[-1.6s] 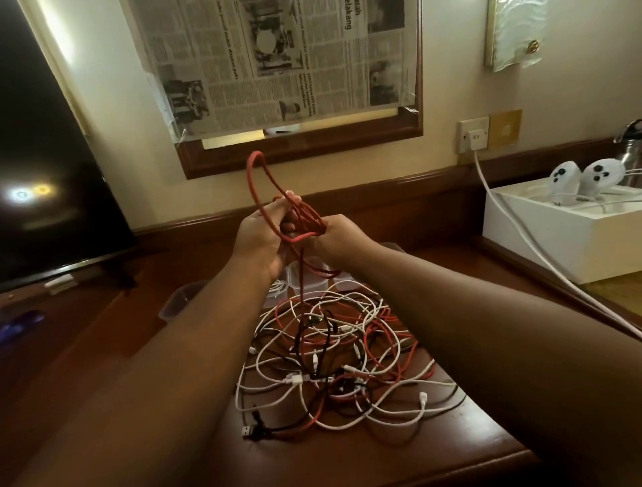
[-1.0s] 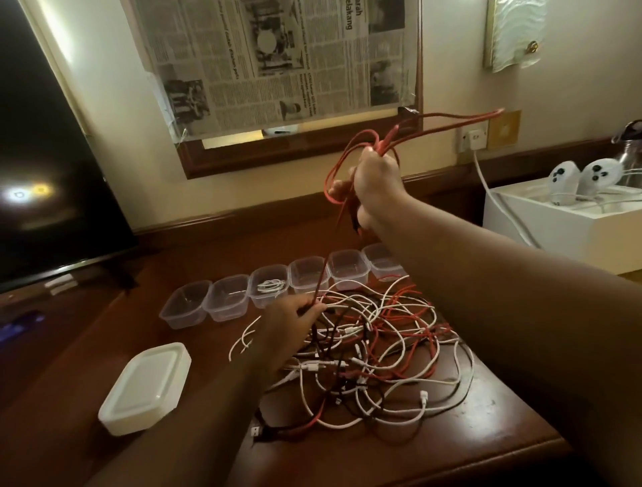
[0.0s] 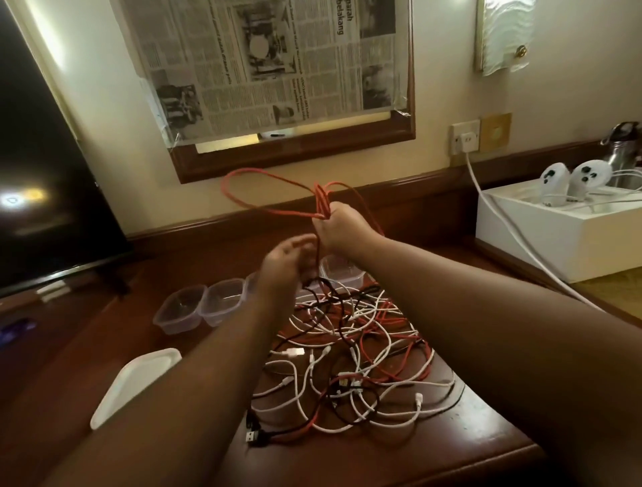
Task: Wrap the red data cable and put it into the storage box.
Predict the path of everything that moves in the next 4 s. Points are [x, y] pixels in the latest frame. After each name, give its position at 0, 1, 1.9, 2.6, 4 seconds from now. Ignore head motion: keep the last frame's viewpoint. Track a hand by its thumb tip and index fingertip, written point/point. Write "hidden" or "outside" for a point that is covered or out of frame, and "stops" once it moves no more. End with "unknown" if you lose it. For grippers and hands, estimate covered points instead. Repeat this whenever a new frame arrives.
red data cable: [320, 201] [337, 185] [345, 173] [335, 180] [319, 300]
left hand: [308, 248]/[317, 241] [292, 245]/[294, 249] [335, 305]/[334, 303] [321, 269]/[331, 269] [311, 310]/[316, 306]
right hand: [312, 217]/[315, 225] [321, 194]/[325, 197] [351, 155]/[339, 161] [332, 167]/[323, 187] [326, 286]/[371, 300]

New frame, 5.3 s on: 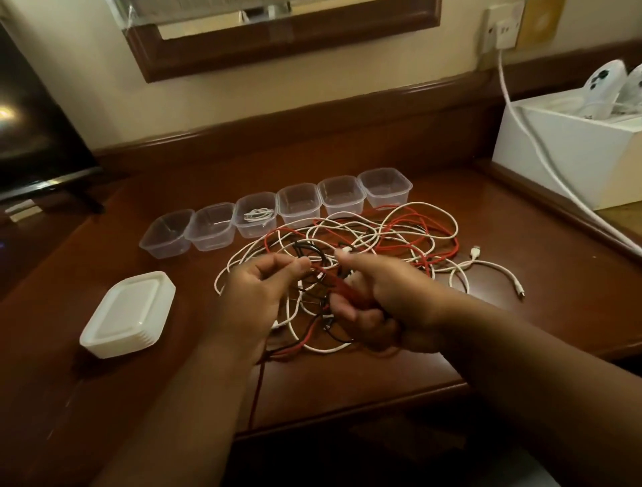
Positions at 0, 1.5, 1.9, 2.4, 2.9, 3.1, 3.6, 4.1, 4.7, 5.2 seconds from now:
red data cable: [346, 289] [394, 182] [348, 249] [351, 297] [341, 313] [353, 260] [339, 283] [327, 281] [349, 205] [351, 233]
left hand: [315, 259]/[311, 265] [344, 281]/[350, 272] [310, 251]/[331, 262] [330, 244]/[361, 279] [310, 270]/[334, 284] [325, 268]/[345, 293] [322, 253]/[304, 264] [324, 265]/[317, 265] [324, 295]/[346, 288] [314, 285]/[321, 286]
right hand: [336, 250]/[349, 309] [359, 178]/[353, 216] [364, 182]/[355, 258] [320, 246]/[339, 285] [316, 245]/[307, 278] [359, 186]/[342, 225] [319, 209]/[326, 325] [299, 217]/[332, 302] [314, 180]/[316, 253] [332, 178]/[327, 247]

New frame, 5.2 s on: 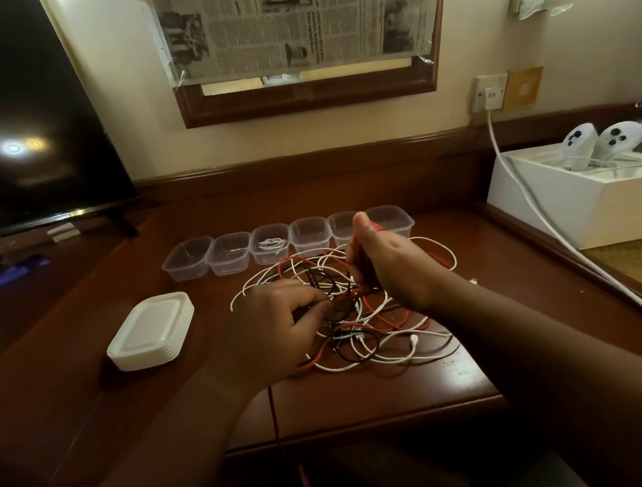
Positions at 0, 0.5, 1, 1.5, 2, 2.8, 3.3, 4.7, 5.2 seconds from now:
red data cable: [365, 259] [359, 248] [359, 287] [366, 247] [352, 259] [346, 270] [359, 292] [356, 276] [375, 221]
left hand: [332, 302]/[338, 304] [331, 266]/[337, 280] [345, 285]/[324, 301] [330, 261]/[347, 286] [334, 272]/[328, 272] [355, 292]/[332, 269] [362, 272]/[361, 263] [361, 285]/[340, 275] [355, 277]/[376, 270]
right hand: [353, 214]/[343, 270] [391, 175]/[366, 241] [330, 249]/[355, 303] [364, 205]/[369, 234] [317, 256]/[339, 293] [334, 235]/[345, 302] [335, 226]/[362, 312] [347, 229]/[352, 301] [386, 179]/[352, 225]

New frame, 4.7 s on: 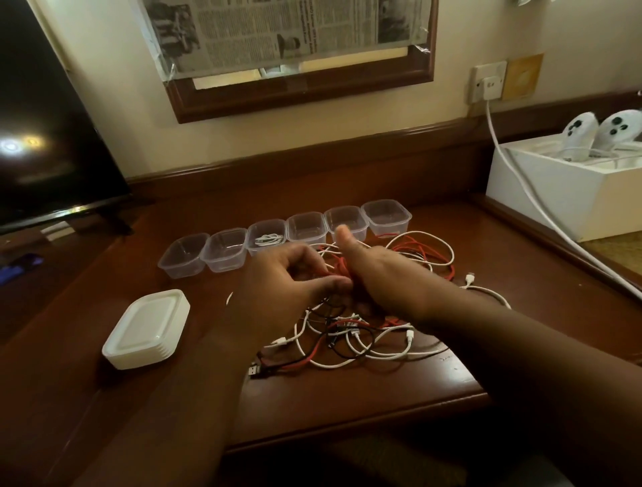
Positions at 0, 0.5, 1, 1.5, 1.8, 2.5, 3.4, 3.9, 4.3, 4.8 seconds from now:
red data cable: [346, 273] [365, 217] [371, 257] [361, 293] [343, 257] [350, 235] [338, 286] [327, 282] [312, 238] [342, 249]
left hand: [351, 282]/[331, 272] [346, 274]/[367, 267] [316, 272]/[331, 249] [317, 253]/[344, 253] [329, 238]/[350, 240] [351, 281]/[350, 270] [332, 234]/[350, 260] [323, 218]/[330, 255] [277, 197]/[317, 220] [320, 214]/[327, 214]
right hand: [336, 225]/[343, 298] [373, 173]/[341, 221] [341, 220]/[336, 242] [321, 249]/[285, 268] [343, 191]/[323, 221] [312, 239]/[320, 274] [300, 294]/[284, 285] [298, 276]/[291, 271] [315, 214]/[311, 242] [334, 204]/[333, 223]

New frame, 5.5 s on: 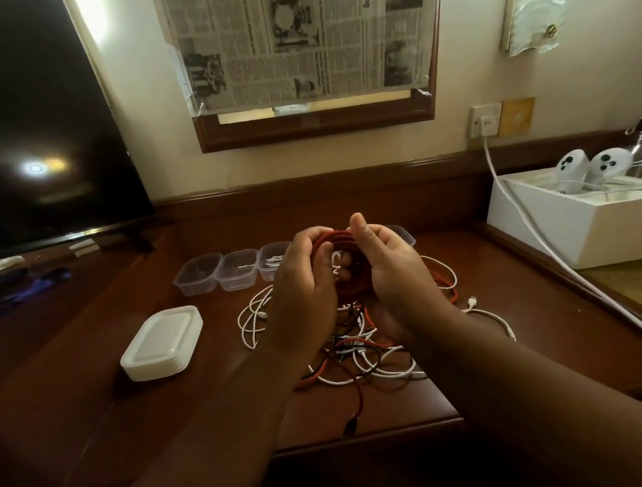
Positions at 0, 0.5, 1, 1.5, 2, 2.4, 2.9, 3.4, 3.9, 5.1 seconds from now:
red data cable: [343, 263] [340, 262] [345, 264] [336, 250] [340, 269] [343, 262] [353, 254] [348, 256] [339, 259] [339, 261]
left hand: [325, 241]/[333, 226] [315, 240]/[324, 216] [330, 231]/[338, 214] [324, 236]/[331, 233] [334, 246]/[336, 246] [338, 241]/[339, 237] [328, 247]/[337, 244] [339, 252]/[351, 250] [347, 262]/[344, 245] [352, 275]/[348, 242]
right hand: [353, 218]/[337, 233] [339, 221]/[324, 233] [332, 213]/[324, 232] [342, 225]/[332, 233] [334, 232]/[328, 258] [342, 233]/[332, 245] [355, 223]/[368, 240] [354, 225]/[344, 241] [344, 235]/[341, 243] [347, 234]/[342, 244]

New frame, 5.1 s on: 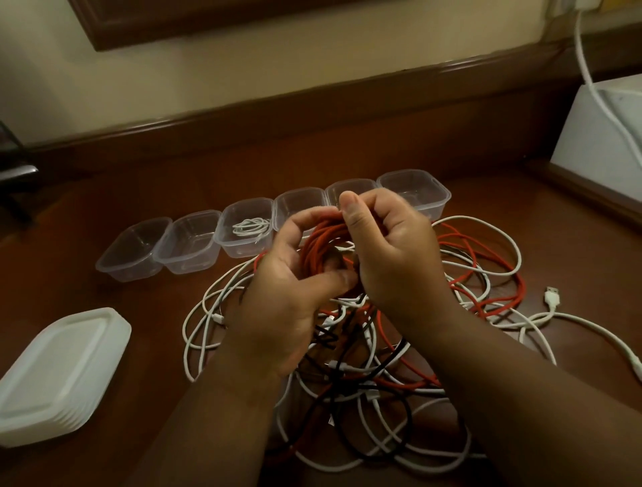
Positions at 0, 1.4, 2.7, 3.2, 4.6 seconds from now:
red data cable: [331, 251] [369, 232] [292, 277] [325, 248] [361, 269]
left hand: [356, 279]/[348, 210] [295, 297]/[316, 278] [294, 308]/[284, 248] [292, 281]/[259, 226] [295, 326]/[331, 297]
right hand: [346, 197]/[336, 216] [513, 22]/[355, 177] [289, 258]/[325, 245] [332, 221]/[364, 219] [374, 240]/[356, 249]

